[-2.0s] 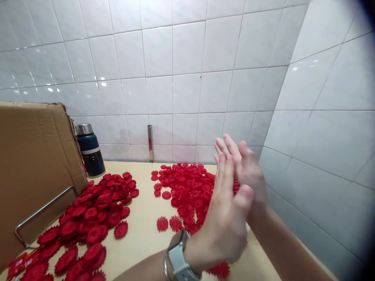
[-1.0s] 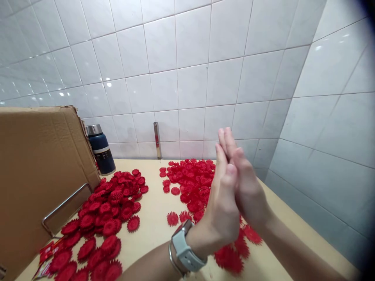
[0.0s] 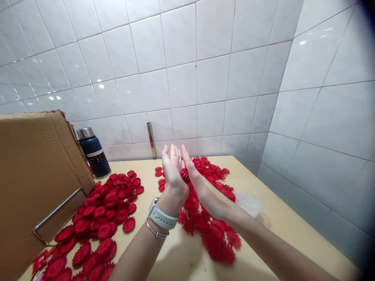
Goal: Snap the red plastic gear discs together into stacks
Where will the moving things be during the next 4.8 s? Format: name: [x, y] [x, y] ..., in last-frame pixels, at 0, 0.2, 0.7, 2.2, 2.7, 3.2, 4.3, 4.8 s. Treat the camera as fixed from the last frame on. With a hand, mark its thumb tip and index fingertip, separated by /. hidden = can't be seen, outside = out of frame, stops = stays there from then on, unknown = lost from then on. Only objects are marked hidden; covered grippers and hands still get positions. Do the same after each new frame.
small stack of red gear discs: [185, 175] [187, 173] [182, 185] hidden hidden [197, 246] [201, 272] [197, 270]
right hand: [188, 159]/[182, 144] [185, 164]/[183, 144] [176, 166]/[180, 148] [175, 167]/[174, 163] [172, 175]/[172, 170] [198, 264]/[206, 276] [204, 278]/outside [201, 280]/outside

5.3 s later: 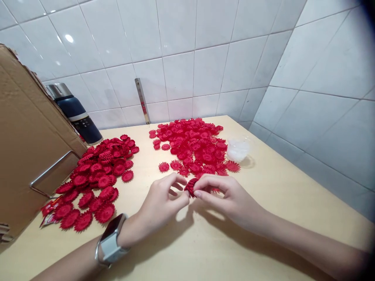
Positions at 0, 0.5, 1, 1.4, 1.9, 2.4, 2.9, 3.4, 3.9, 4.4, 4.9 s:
small stack of red gear discs: [192, 187] [187, 172] [183, 172] [163, 155] [175, 169] [193, 187] [196, 191] [198, 197] [186, 190] [165, 165] [185, 179]
red spiky gear disc: hidden hidden hidden [177, 196] [199, 215] [203, 222] stops
left hand: [188, 193]/[193, 188] [181, 177]/[184, 186] [175, 174]/[172, 184] [157, 160]/[154, 168] [170, 169]/[170, 177] [191, 191]/[198, 189] [194, 197]/[201, 193] [194, 199]/[199, 203] [178, 188]/[179, 196] [159, 165]/[161, 173] [175, 177]/[178, 181]
right hand: [195, 191]/[194, 199] [193, 173]/[193, 180] [196, 181]/[194, 188] [188, 201]/[188, 212] [207, 211]/[210, 219] [196, 188]/[194, 194] [199, 189]/[200, 194] [203, 204]/[207, 212] [208, 208]/[216, 222] [212, 206]/[217, 225] [200, 196]/[200, 200]

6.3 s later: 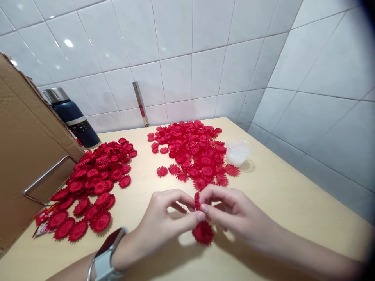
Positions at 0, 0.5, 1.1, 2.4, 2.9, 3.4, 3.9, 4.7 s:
small stack of red gear discs: [197, 202] [189, 200] [176, 184] [193, 198] [194, 197] [196, 199] [197, 201] [186, 194]
left hand: [202, 214]/[203, 214] [177, 196]/[182, 203] [163, 183]/[164, 194] [187, 199]/[195, 199] [190, 197]/[199, 196] [194, 198]/[202, 192] [195, 201]/[202, 200] [174, 188]/[179, 194]
right hand: [199, 206]/[205, 216] [202, 208]/[204, 217] [205, 198]/[206, 207] [195, 192]/[197, 200] [196, 193]/[198, 195] [194, 202]/[205, 200] [195, 200]/[202, 202] [199, 207]/[204, 208]

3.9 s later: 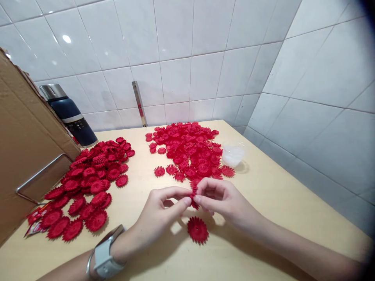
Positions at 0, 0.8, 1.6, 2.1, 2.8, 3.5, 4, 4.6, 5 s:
small stack of red gear discs: [194, 201] [183, 193] [169, 175] [185, 190] [192, 198] [193, 196] [180, 191] [182, 191] [191, 199]
left hand: [192, 200]/[198, 199] [171, 188]/[176, 193] [163, 175]/[166, 181] [183, 189]/[187, 190] [190, 197]/[194, 192] [194, 206]/[195, 199] [168, 183]/[173, 187] [173, 187]/[179, 191] [188, 199]/[196, 195]
right hand: [192, 199]/[199, 201] [196, 206]/[200, 207] [202, 196]/[207, 198] [192, 200]/[185, 198] [192, 199]/[199, 200] [193, 203]/[198, 207] [194, 209]/[200, 211] [194, 190]/[195, 195] [192, 198]/[192, 196]

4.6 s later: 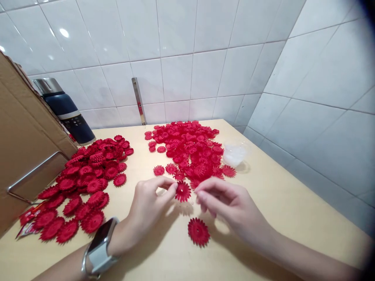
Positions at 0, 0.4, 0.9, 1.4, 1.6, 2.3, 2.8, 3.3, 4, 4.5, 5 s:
small stack of red gear discs: [183, 191] [192, 200] [195, 200] [194, 208] [184, 195] [186, 193] [193, 196] [194, 198] [179, 178] [164, 152] [179, 188]
thin red spiky gear disc: hidden hidden hidden hidden hidden hidden hidden hidden [188, 188] [199, 186] [205, 183]
left hand: [173, 187]/[179, 191] [189, 200]/[198, 195] [193, 204]/[200, 201] [188, 203]/[195, 209] [176, 186]/[181, 191] [178, 188]/[182, 188] [190, 202]/[195, 197] [192, 202]/[197, 200] [170, 170]/[172, 174] [160, 150]/[162, 155] [174, 180]/[175, 189]
right hand: [196, 191]/[196, 195] [193, 199]/[194, 197] [193, 206]/[201, 204] [196, 215]/[202, 219] [201, 216]/[202, 214] [194, 206]/[190, 208] [193, 201]/[196, 201] [194, 202]/[197, 207] [197, 195]/[201, 200] [202, 188]/[207, 192] [213, 189]/[222, 191]

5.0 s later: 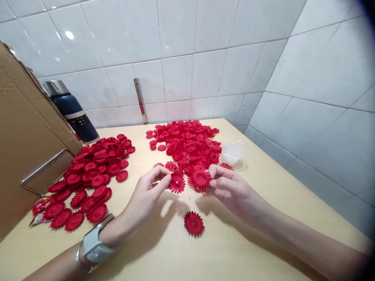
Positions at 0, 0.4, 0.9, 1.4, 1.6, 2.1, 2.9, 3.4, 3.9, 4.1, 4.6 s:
small stack of red gear discs: [176, 183] [190, 206] [184, 207] [178, 203] [179, 198] [171, 192] [167, 211] [166, 211] [167, 208] [164, 209] [168, 213]
thin red spiky gear disc: [200, 179] [200, 182] [196, 185] [198, 182] [202, 184] [203, 196] [197, 208] [194, 204] [193, 208] [194, 206] [194, 212]
left hand: [171, 176]/[172, 184] [188, 196]/[190, 204] [182, 196]/[182, 204] [176, 194]/[177, 202] [178, 191]/[177, 197] [168, 183]/[174, 181] [190, 209]/[190, 224] [190, 210]/[194, 226] [190, 204]/[190, 212] [187, 202]/[185, 201] [189, 212]/[191, 223]
right hand: [207, 183]/[216, 185] [200, 190]/[200, 198] [196, 186]/[205, 202] [200, 175]/[208, 195] [197, 179]/[204, 200] [193, 189]/[207, 213] [191, 206]/[203, 223] [192, 202]/[203, 225] [191, 209]/[202, 230] [192, 205]/[204, 230] [191, 212]/[202, 234]

